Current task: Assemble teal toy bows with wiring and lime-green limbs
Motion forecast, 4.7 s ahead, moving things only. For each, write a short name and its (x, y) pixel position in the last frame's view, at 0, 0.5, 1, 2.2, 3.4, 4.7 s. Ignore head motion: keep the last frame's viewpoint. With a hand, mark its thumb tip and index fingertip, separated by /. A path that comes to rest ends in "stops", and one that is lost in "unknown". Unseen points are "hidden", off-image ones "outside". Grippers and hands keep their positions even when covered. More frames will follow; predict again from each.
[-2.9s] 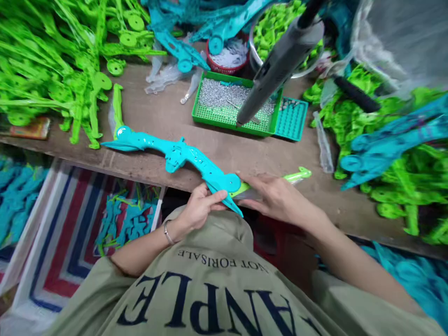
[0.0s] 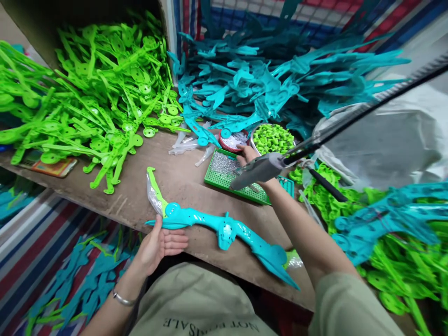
teal toy bow with lime-green limbs: (225, 229) (225, 229) (231, 232) (232, 232) (239, 234) (209, 247)
left hand: (162, 214)/(183, 233) (170, 218)/(183, 234) (265, 218)/(257, 183) (229, 250)/(228, 216) (234, 246)/(236, 207) (210, 251)/(205, 221)
right hand: (237, 157)/(233, 148) (232, 148)/(231, 146) (267, 181)/(269, 173) (262, 239)/(262, 239) (286, 237)/(275, 236) (248, 266)/(254, 241)

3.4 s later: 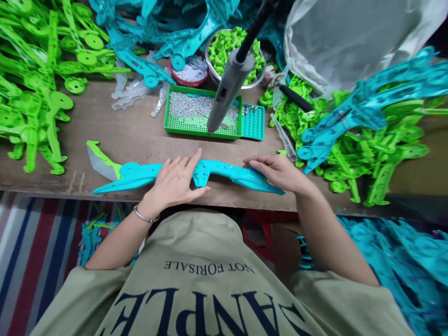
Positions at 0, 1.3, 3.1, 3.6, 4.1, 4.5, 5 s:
teal toy bow with lime-green limbs: (202, 172) (169, 191) hidden hidden hidden hidden hidden
open teal bow half-shell: (367, 107) (367, 107) (413, 78) outside (280, 143) (258, 141) (227, 152)
thin red and blue wiring with LEDs: hidden hidden hidden hidden hidden (263, 163) (252, 160)
lime-green bow limb: hidden hidden hidden hidden (336, 138) (285, 148) (304, 141)
left hand: (206, 186)/(200, 150) (182, 197)/(167, 172) (207, 179)/(217, 171) (241, 178)/(248, 175) (262, 166)/(258, 155) (243, 161)/(240, 154) (213, 171)/(211, 163)
right hand: (249, 162)/(242, 165) (217, 196)/(215, 173) (368, 118)/(383, 111) (414, 85)/(426, 77) (290, 149)/(287, 147) (301, 155)/(294, 142) (304, 151)/(306, 149)

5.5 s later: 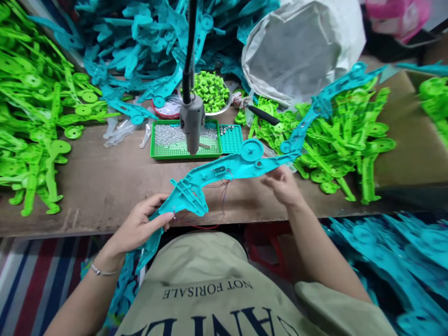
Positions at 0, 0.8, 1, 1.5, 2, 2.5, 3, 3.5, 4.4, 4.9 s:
open teal bow half-shell: (189, 194) (178, 194) (180, 192) (183, 190) (182, 192) (182, 192) (182, 192) (183, 192) (183, 192) (186, 193)
thin red and blue wiring with LEDs: (224, 194) (224, 209) stops
lime-green bow limb: (273, 157) (264, 165) stops
left hand: (174, 213)/(177, 205) (164, 205)/(170, 199) (166, 199)/(171, 190) (168, 202)/(173, 185) (165, 199)/(172, 184) (166, 199)/(173, 185) (165, 200)/(172, 185) (165, 200)/(172, 185) (166, 200)/(172, 185) (167, 205)/(175, 189)
right hand: (254, 176)/(253, 166) (232, 219)/(228, 196) (235, 213)/(231, 202) (235, 130)/(228, 124) (232, 132)/(228, 130) (236, 135)/(231, 127) (233, 143)/(228, 133) (233, 137)/(229, 132) (229, 148)/(226, 147) (209, 179)/(206, 180)

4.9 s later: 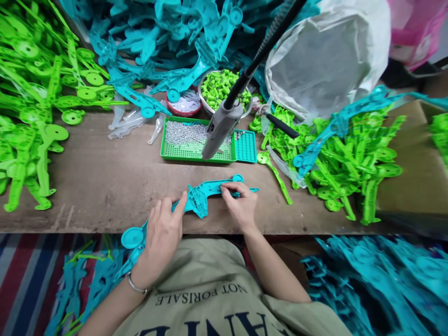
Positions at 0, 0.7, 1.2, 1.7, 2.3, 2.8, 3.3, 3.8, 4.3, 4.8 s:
open teal bow half-shell: (197, 199) (198, 200) (195, 200) (195, 200) (196, 199) (195, 197) (191, 189) stops
thin red and blue wiring with LEDs: (240, 222) (240, 222) (240, 222) (240, 222) (240, 222) (240, 222) (240, 222) (233, 224) (227, 231) (213, 237)
left hand: (176, 210)/(186, 193) (176, 213)/(187, 197) (173, 212)/(184, 196) (172, 211)/(183, 194) (177, 210)/(184, 194) (176, 207)/(183, 191) (174, 196)/(180, 181) (210, 226)/(215, 225) (202, 267)/(219, 249) (179, 261)/(186, 242)
right hand: (224, 186)/(220, 187) (225, 188)/(220, 188) (232, 180)/(227, 172) (245, 133)/(239, 131) (221, 186)/(218, 186) (214, 194)/(212, 185) (249, 205)/(244, 202) (239, 205)/(238, 202) (236, 195)/(240, 192) (243, 200)/(247, 195)

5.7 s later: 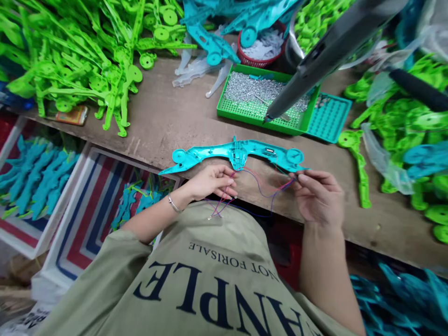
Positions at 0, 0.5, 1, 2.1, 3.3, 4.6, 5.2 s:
open teal bow half-shell: (237, 153) (237, 153) (237, 153) (239, 152) (244, 153) (250, 157) (245, 157)
thin red and blue wiring with LEDs: (255, 182) (258, 180) (260, 179) (266, 203) stops
left hand: (235, 182)/(235, 178) (240, 182)/(238, 179) (239, 181)/(238, 177) (235, 166)/(239, 142) (230, 159)/(238, 145) (237, 161)/(246, 147) (232, 162)/(243, 146)
right hand: (297, 176)/(309, 174) (300, 170)/(308, 168) (304, 171)/(310, 164) (280, 149)/(276, 151) (283, 147)/(281, 151) (318, 138)/(308, 133) (325, 97)/(316, 96)

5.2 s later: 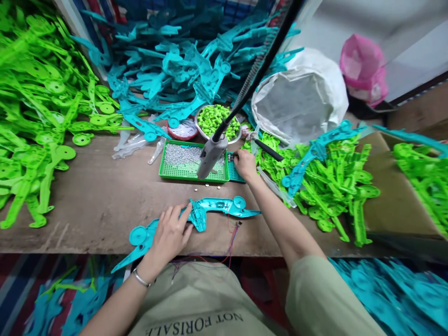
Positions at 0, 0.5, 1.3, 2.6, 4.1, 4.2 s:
right hand: (236, 157)/(231, 157) (233, 161)/(230, 161) (224, 204)/(222, 202) (237, 172)/(233, 169) (223, 205)/(219, 205) (224, 208)/(216, 206)

